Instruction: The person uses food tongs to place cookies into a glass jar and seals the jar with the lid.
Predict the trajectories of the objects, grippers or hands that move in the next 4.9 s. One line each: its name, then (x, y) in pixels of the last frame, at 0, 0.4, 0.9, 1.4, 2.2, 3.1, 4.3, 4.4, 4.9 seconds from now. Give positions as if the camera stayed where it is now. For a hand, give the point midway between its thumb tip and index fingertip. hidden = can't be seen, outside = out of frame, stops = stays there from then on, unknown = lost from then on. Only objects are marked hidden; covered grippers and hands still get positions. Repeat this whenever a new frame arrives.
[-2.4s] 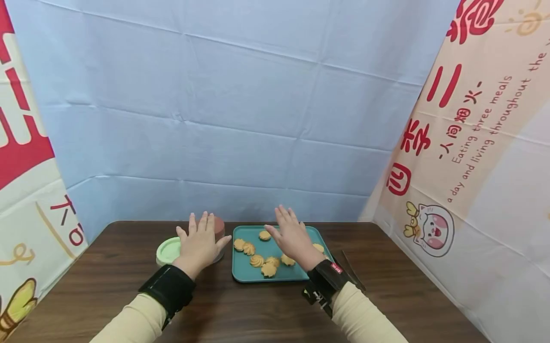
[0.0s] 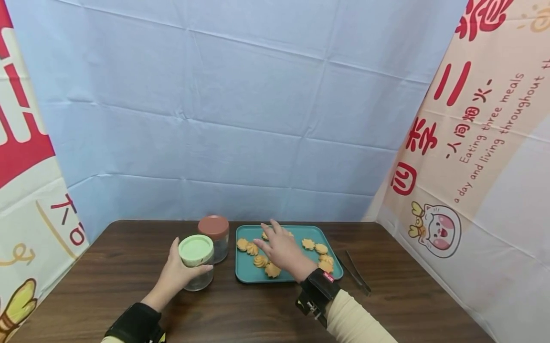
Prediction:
clear glass jar: (198, 272) (211, 270) (219, 267) (221, 265) (220, 266) stops
light green jar lid: (196, 249) (209, 247) (218, 244) stops
left hand: (200, 250) (216, 253) (224, 250) (226, 248) (225, 251) (227, 253) (228, 255) stops

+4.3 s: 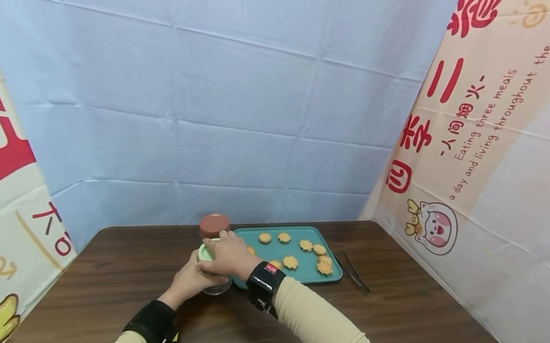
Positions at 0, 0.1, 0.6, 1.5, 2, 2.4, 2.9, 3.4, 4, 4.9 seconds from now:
light green jar lid: (213, 252) (213, 252) (213, 251) (212, 253) (212, 252) (212, 252) (212, 252) (213, 252) (211, 252) (226, 237)
right hand: (207, 252) (208, 254) (207, 256) (210, 256) (209, 254) (208, 256) (207, 252) (209, 256) (208, 258) (225, 239)

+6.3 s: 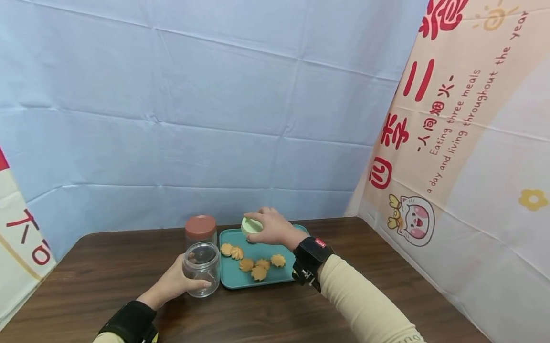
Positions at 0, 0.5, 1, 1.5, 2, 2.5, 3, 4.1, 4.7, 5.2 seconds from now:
light green jar lid: (254, 226) (264, 224) (278, 225) (288, 226) (298, 226) (305, 229) (316, 232) (336, 242) (347, 250) (352, 257)
right hand: (252, 226) (262, 225) (275, 224) (285, 226) (296, 227) (303, 230) (314, 232) (336, 242) (346, 251) (351, 257)

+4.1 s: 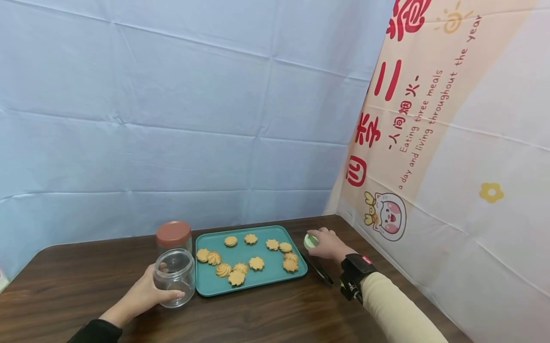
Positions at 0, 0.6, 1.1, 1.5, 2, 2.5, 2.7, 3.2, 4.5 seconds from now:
light green jar lid: (314, 242) (325, 250) (330, 256) (331, 259) (331, 258) (335, 261) stops
metal food tongs: (318, 269) (318, 269) (318, 269) (318, 269) (318, 269) (318, 269) (318, 266) (316, 264) (304, 255)
right hand: (315, 242) (324, 250) (330, 256) (331, 259) (331, 258) (326, 264) (326, 268) (327, 268) (313, 259)

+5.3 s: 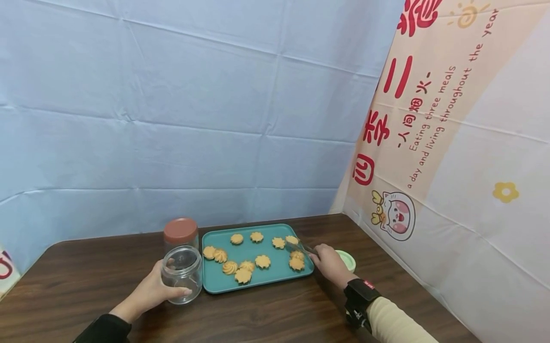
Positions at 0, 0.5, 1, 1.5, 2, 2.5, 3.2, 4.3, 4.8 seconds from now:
metal food tongs: (307, 252) (304, 250) (303, 248) (303, 247) (301, 243) (297, 243) (290, 241) (276, 241) (272, 243)
golden flower-shaped cookie: (291, 240) (289, 239) (288, 237) (286, 236) (285, 232) (279, 231) (271, 230) (256, 231) (250, 231)
right hand: (318, 254) (316, 253) (313, 253) (313, 252) (312, 250) (307, 249) (300, 248) (287, 247) (283, 248)

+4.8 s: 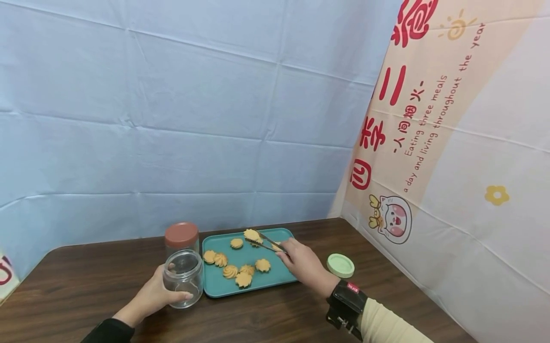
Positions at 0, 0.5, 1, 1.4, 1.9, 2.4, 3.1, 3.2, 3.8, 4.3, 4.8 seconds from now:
metal food tongs: (272, 246) (268, 246) (260, 246) (258, 247) (247, 250) (233, 253) (216, 260) (215, 262) (223, 257) (239, 260) (247, 263)
golden flower-shaped cookie: (251, 234) (246, 234) (240, 236) (236, 237) (225, 239) (211, 243) (193, 252) (190, 254) (191, 288) stops
right hand: (283, 250) (278, 251) (272, 253) (270, 253) (259, 255) (248, 259) (230, 264) (228, 265) (236, 262) (250, 266) (258, 270)

